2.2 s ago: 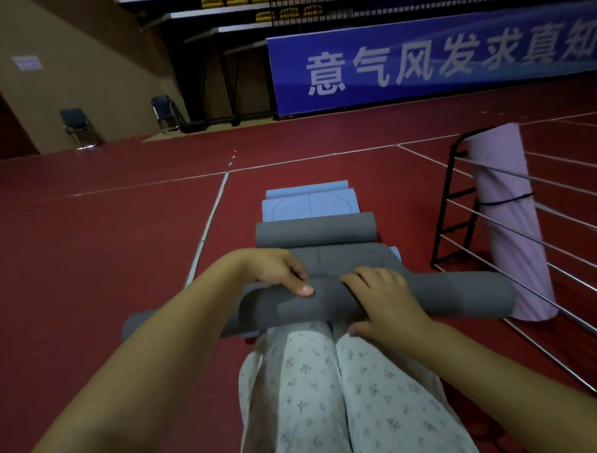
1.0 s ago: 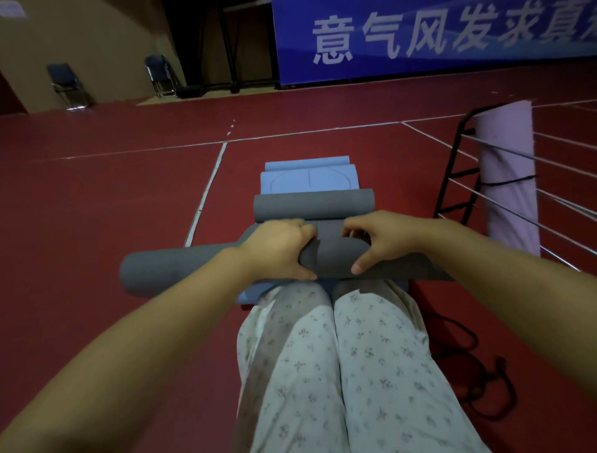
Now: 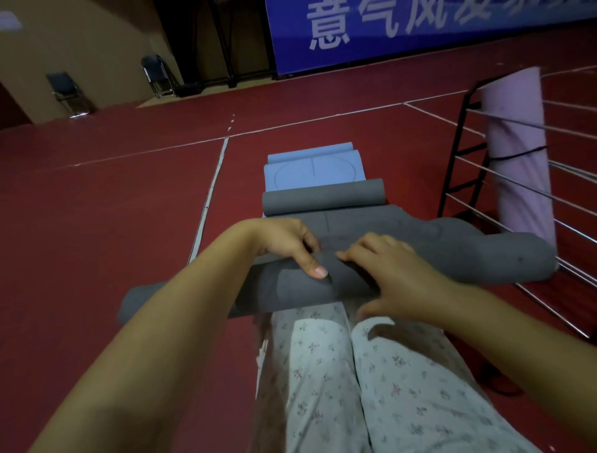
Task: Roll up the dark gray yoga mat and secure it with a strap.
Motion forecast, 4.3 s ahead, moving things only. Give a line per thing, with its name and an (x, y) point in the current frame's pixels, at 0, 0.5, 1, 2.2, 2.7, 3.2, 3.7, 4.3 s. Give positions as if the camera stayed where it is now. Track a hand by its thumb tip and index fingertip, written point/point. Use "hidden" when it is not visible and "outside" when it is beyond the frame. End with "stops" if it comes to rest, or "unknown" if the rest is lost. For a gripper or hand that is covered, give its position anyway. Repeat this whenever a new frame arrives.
dark gray yoga mat: (334, 271) (333, 262) (331, 249) (330, 237) (328, 239) (337, 242) (337, 299) (332, 281)
left hand: (324, 276)/(323, 266) (319, 260)/(322, 225) (329, 273)/(330, 232) (319, 239)/(317, 222) (314, 267)/(312, 226) (313, 267)/(319, 215) (311, 338)/(315, 298) (304, 290)/(313, 280)
right hand: (352, 314)/(332, 250) (344, 293)/(331, 245) (344, 267)/(328, 240) (344, 264)/(344, 227) (348, 264)/(339, 226) (366, 270)/(360, 223) (366, 341)/(352, 295) (351, 323)/(322, 261)

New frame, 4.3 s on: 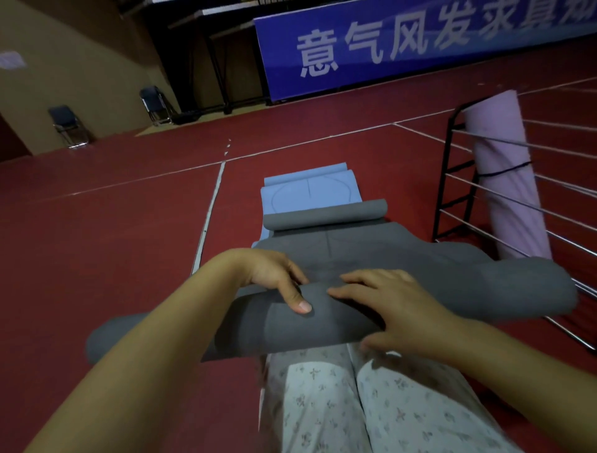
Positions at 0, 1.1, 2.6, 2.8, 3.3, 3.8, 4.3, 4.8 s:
dark gray yoga mat: (331, 303) (326, 278) (325, 260) (323, 260) (325, 258) (325, 246) (342, 337) (334, 325)
left hand: (304, 313)/(312, 302) (316, 287)/(319, 256) (313, 266)/(317, 241) (313, 259)/(316, 240) (311, 279)/(311, 237) (300, 272)/(307, 223) (309, 390)/(322, 327) (294, 335)/(310, 308)
right hand: (352, 344)/(320, 283) (345, 278)/(325, 253) (349, 276)/(326, 231) (350, 280)/(335, 236) (351, 273)/(333, 238) (356, 270)/(334, 222) (380, 390)/(343, 320) (368, 347)/(328, 290)

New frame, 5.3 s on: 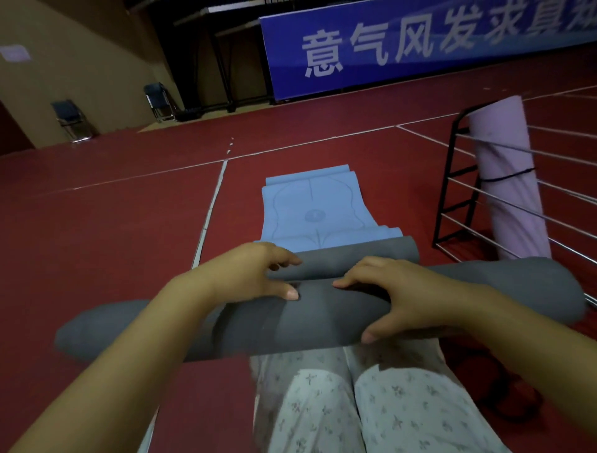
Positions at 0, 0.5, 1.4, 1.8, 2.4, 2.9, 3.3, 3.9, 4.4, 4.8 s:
dark gray yoga mat: (325, 311) (324, 293) (324, 274) (321, 266) (320, 264) (319, 254) (333, 354) (333, 332) (328, 311) (327, 296)
left hand: (296, 296)/(303, 260) (317, 318)/(338, 261) (306, 266)/(317, 241) (305, 295)/(309, 237) (303, 290)/(301, 243) (291, 281)/(286, 225) (291, 408)/(292, 328) (322, 381)/(346, 310) (313, 327)/(335, 273) (310, 286)/(329, 257)
right hand: (360, 340)/(328, 283) (352, 296)/(326, 263) (346, 288)/(331, 246) (343, 265)/(329, 239) (348, 290)/(332, 231) (353, 277)/(329, 214) (371, 404)/(335, 314) (364, 344)/(336, 303) (354, 299)/(326, 252) (362, 313)/(335, 266)

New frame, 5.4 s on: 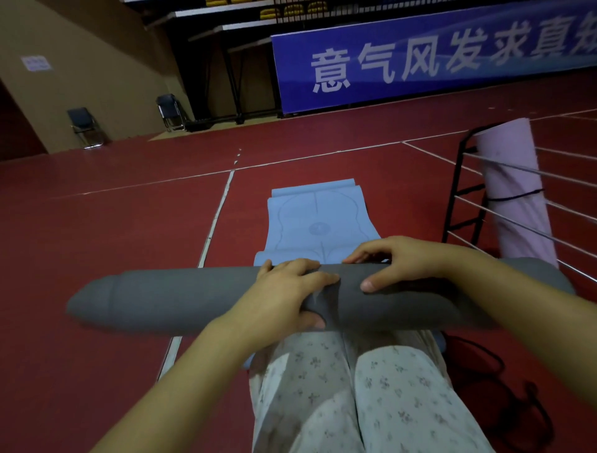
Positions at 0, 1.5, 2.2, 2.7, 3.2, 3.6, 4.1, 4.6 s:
dark gray yoga mat: (326, 298) (326, 278) (346, 348) (336, 336) (328, 318) (327, 305) (319, 293) (322, 280)
left hand: (325, 320)/(340, 268) (316, 302)/(320, 246) (319, 394)/(324, 312) (314, 355)/(327, 302) (306, 310)/(317, 291) (328, 328)/(343, 263) (319, 313)/(336, 255) (311, 279)/(327, 248)
right hand: (361, 288)/(342, 264) (356, 304)/(329, 246) (391, 396)/(344, 307) (371, 350)/(331, 296) (360, 351)/(329, 282) (358, 315)/(330, 268) (348, 280)/(332, 251) (358, 299)/(340, 255)

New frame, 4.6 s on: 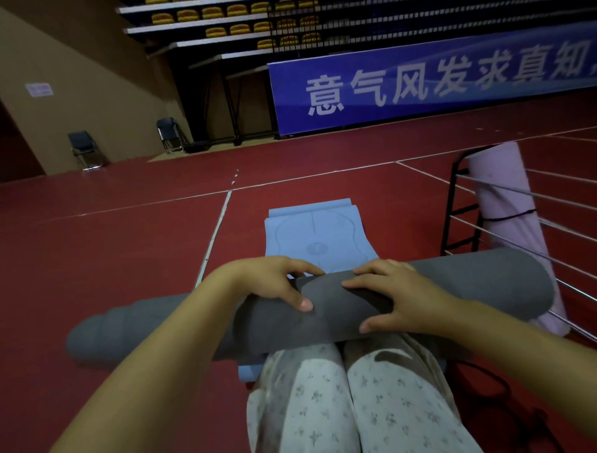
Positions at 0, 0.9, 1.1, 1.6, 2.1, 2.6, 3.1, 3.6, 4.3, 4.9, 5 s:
dark gray yoga mat: (322, 308) (320, 302) (320, 295) (333, 364) (330, 391) (326, 371) (333, 354) (330, 337) (323, 311) (323, 305) (323, 304)
left hand: (311, 307)/(326, 274) (288, 348)/(294, 281) (287, 336)/(292, 267) (279, 439)/(293, 309) outside/(303, 358) (274, 388)/(301, 339) (328, 419)/(349, 323) (319, 356)/(339, 296) (310, 294)/(314, 269) (290, 347)/(294, 276) (289, 349)/(294, 274)
right hand: (360, 328)/(339, 281) (355, 335)/(334, 269) (358, 321)/(335, 256) (396, 428)/(347, 304) (376, 439)/(326, 339) (361, 418)/(317, 338) (360, 366)/(321, 311) (343, 325)/(323, 283) (344, 334)/(322, 274) (348, 334)/(322, 268) (350, 334)/(323, 265)

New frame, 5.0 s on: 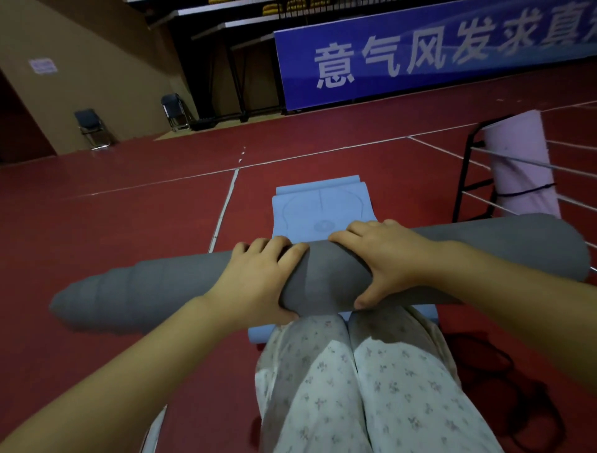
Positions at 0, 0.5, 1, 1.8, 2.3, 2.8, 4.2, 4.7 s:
dark gray yoga mat: (326, 277) (335, 353) (324, 330) (327, 304) (326, 285) (329, 281) (335, 310) (338, 292)
left hand: (293, 320)/(299, 248) (297, 431)/(307, 324) (287, 365)/(309, 301) (323, 344)/(322, 263) (310, 298)/(312, 247) (309, 320)/(313, 246) (315, 353)/(332, 263) (312, 344)/(322, 249)
right hand: (354, 306)/(327, 239) (375, 408)/(324, 309) (363, 354)/(327, 297) (351, 297)/(326, 257) (343, 307)/(326, 254) (352, 319)/(328, 251) (345, 312)/(345, 279) (354, 333)/(332, 247)

